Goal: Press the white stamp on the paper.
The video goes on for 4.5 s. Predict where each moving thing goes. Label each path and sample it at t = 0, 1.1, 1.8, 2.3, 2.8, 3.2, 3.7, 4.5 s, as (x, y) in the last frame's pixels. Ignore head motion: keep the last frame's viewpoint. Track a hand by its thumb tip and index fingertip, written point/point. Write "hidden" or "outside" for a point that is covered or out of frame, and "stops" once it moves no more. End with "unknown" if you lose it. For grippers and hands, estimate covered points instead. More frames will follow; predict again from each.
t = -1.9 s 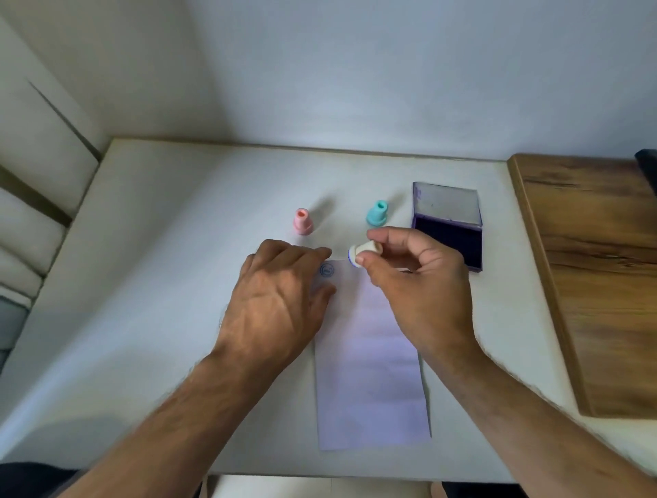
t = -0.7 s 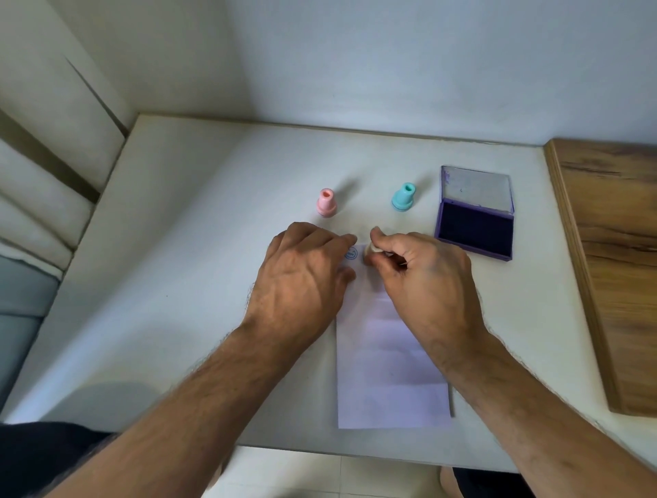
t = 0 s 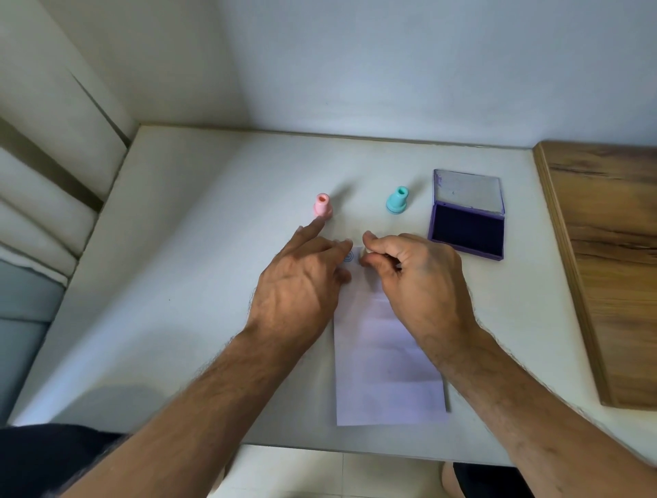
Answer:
white stamp: (368, 254) (366, 251) (391, 218) (382, 221) (372, 224) (361, 229) (362, 218) (362, 222)
white stamp cap: hidden hidden (309, 248) (313, 236) (323, 198) (346, 204) (348, 211) (346, 223)
left hand: (338, 272)/(341, 249) (339, 270)/(345, 247) (321, 245)/(305, 219) (318, 237)/(321, 227) (334, 205)/(329, 190) (338, 206)/(338, 202) (344, 213)/(348, 196) (343, 206)/(363, 221)
right hand: (368, 251)/(368, 235) (364, 252)/(367, 234) (400, 210)/(402, 198) (384, 230)/(387, 210) (375, 240)/(367, 213) (365, 242)/(359, 212) (364, 232)/(368, 202) (373, 224)/(374, 197)

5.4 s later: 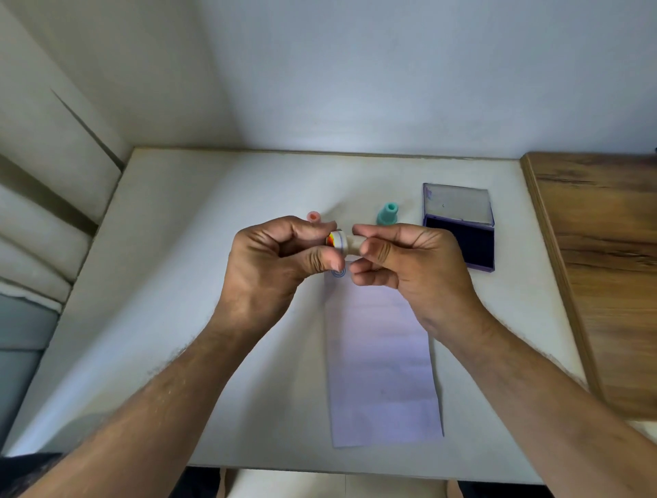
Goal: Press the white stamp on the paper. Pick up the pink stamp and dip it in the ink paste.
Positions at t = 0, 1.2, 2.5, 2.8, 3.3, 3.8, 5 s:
white stamp: (348, 244) (356, 215) (354, 222) stops
pink stamp: (313, 218) (313, 218) (371, 255) (372, 256) (363, 250) (359, 247) (363, 240)
pink smiley stamp cap: hidden hidden (357, 248) (359, 249) (350, 248) (346, 246) (317, 225)
left hand: (343, 259)/(336, 240) (311, 226)/(300, 214) (363, 270)/(360, 233) (358, 273)/(361, 232) (352, 266)/(358, 225) (352, 264)/(349, 232) (303, 256)/(295, 233)
right hand: (359, 243)/(354, 228) (362, 214)/(350, 189) (380, 255)/(373, 254) (384, 254)/(375, 252) (369, 245)/(352, 258) (364, 244)/(349, 252) (370, 241)/(356, 241)

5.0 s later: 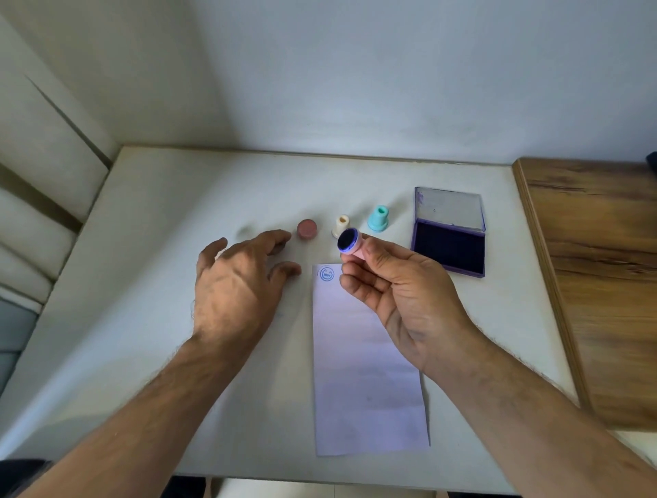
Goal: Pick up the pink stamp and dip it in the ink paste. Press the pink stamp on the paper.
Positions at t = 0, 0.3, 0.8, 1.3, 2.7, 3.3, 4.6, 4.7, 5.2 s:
pink stamp: (352, 243) (350, 242) (353, 241) (372, 235) (446, 246) (443, 246) (372, 273) (369, 274) (365, 274)
left hand: (292, 259)/(285, 236) (278, 252)/(284, 235) (296, 247)/(312, 226) (311, 258)/(329, 242) (330, 274)/(333, 252) (342, 288)/(333, 256) (337, 297)/(329, 268) stops
right hand: (360, 245)/(346, 244) (358, 245)/(343, 242) (358, 253)/(348, 229) (372, 250)/(367, 228) (443, 240)/(447, 231) (441, 240)/(449, 227) (365, 268)/(373, 249) (364, 271)/(371, 250) (362, 266)/(367, 252)

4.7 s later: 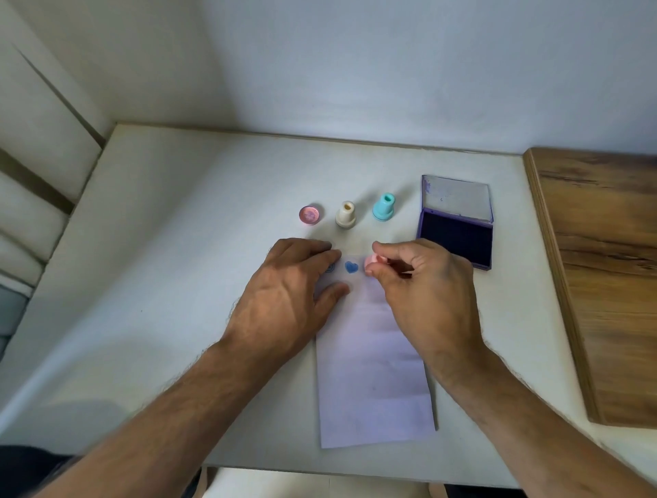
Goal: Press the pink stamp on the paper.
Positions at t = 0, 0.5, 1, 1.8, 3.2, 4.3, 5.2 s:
pink stamp: (375, 263) (370, 263) (371, 263) (382, 234) (359, 229) (356, 235) (344, 251)
pink smiley stamp cap: (309, 215) (309, 215) (309, 215) (313, 214) (308, 214) (339, 232) (336, 252)
left hand: (340, 285)/(332, 255) (338, 286)/(332, 256) (339, 287)/(332, 256) (281, 246)/(308, 212) (301, 205)/(304, 196) (334, 234)/(346, 214) (341, 266)/(356, 244)
right hand: (369, 260)/(377, 238) (367, 255)/(372, 241) (371, 259)/(368, 239) (389, 222)/(392, 214) (365, 237)/(362, 219) (358, 241)/(356, 216) (349, 247)/(353, 235)

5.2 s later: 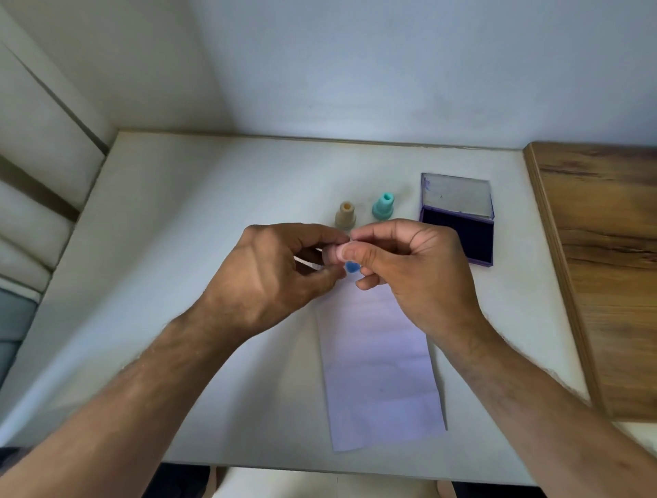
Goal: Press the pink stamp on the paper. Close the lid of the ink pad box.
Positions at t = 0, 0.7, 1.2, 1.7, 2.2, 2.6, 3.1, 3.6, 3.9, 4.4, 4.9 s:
pink stamp: (342, 252) (297, 232) (293, 230) (303, 228) stops
purple ink pad box with hinged lid: (458, 217) (458, 217) (458, 217) (458, 217) (463, 220) (452, 214) (451, 215) (461, 217) (462, 232) (462, 235) (457, 235)
left hand: (339, 267)/(353, 244) (305, 223)/(298, 223) (296, 243)/(285, 242) (290, 260)/(317, 234) (404, 213)/(440, 201) (435, 181)/(439, 156) (427, 169)/(439, 170) (442, 174)/(476, 182) (434, 221)/(474, 219) (444, 259)/(457, 208) (444, 254)/(449, 215)
right hand: (346, 247)/(350, 235) (364, 224)/(359, 224) (368, 221)/(363, 226) (409, 249)/(405, 249) (453, 269)/(490, 224) (446, 256)/(487, 224) (451, 255)/(485, 220) (454, 260)/(484, 228) (458, 260)/(498, 223) (463, 255)/(486, 210) (479, 244)/(473, 240)

